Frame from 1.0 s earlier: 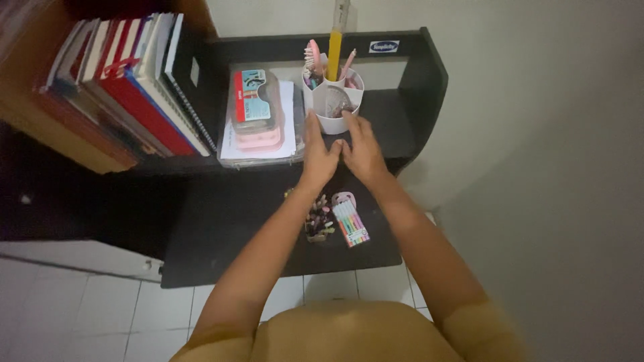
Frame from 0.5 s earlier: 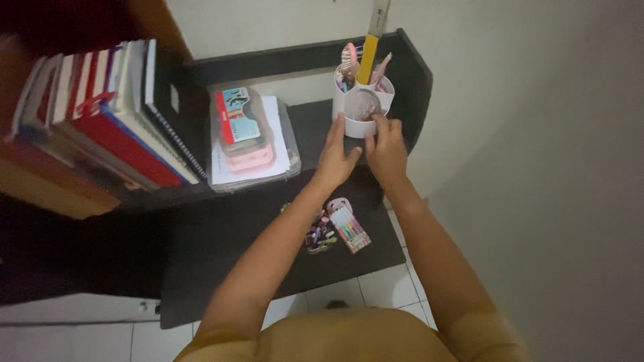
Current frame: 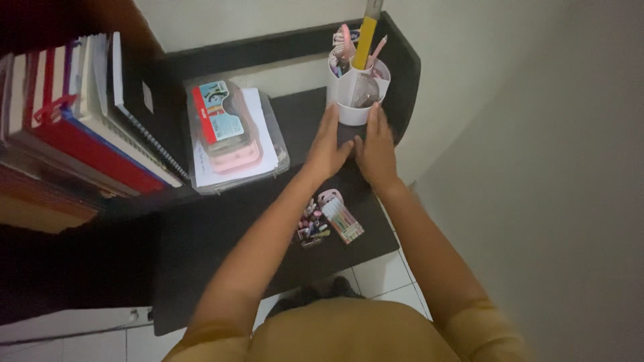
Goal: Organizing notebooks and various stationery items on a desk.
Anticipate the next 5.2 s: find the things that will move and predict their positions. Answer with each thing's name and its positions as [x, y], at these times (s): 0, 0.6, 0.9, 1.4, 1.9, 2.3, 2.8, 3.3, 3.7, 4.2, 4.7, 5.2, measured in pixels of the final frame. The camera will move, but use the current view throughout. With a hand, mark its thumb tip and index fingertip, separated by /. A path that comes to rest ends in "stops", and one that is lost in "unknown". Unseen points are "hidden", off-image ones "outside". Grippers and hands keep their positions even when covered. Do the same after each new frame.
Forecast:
clear and pink tube of colored pens: hidden [284, 209] [287, 218] [281, 211] [290, 219] [329, 158] [319, 74] [312, 57] [312, 56] [314, 57] [323, 63] [320, 83]
left hand: [350, 141]/[330, 102] [293, 227]/[295, 211] [284, 227]/[268, 208] [290, 221]/[281, 209] [296, 227]/[284, 207] [334, 183]/[315, 152] [326, 102]/[308, 83] [309, 88]/[296, 57] [307, 86]/[299, 75] [321, 70]/[301, 52] [327, 104]/[302, 70] [332, 145]/[322, 109]
right hand: [357, 138]/[378, 104] [331, 222]/[334, 205] [327, 229]/[331, 214] [328, 226]/[330, 211] [306, 229]/[303, 205] [322, 188]/[334, 156] [325, 157]/[321, 125] [318, 147]/[314, 117] [317, 145]/[317, 117] [314, 148]/[315, 119] [314, 139]/[329, 108] [333, 146]/[351, 120]

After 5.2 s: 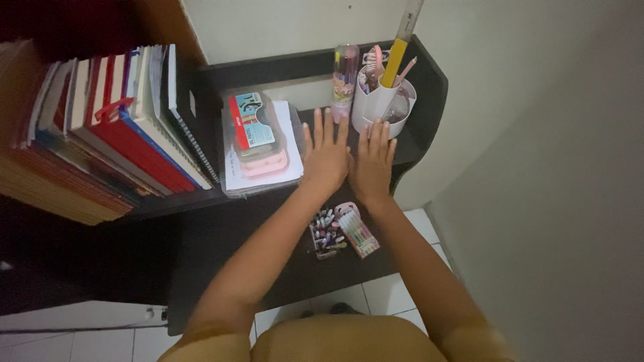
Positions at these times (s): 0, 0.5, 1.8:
left hand: [348, 150]/[340, 114] [333, 226]/[342, 207] [303, 234]/[302, 224]
right hand: [349, 151]/[367, 127] [346, 215]/[355, 191] [352, 251]/[360, 229]

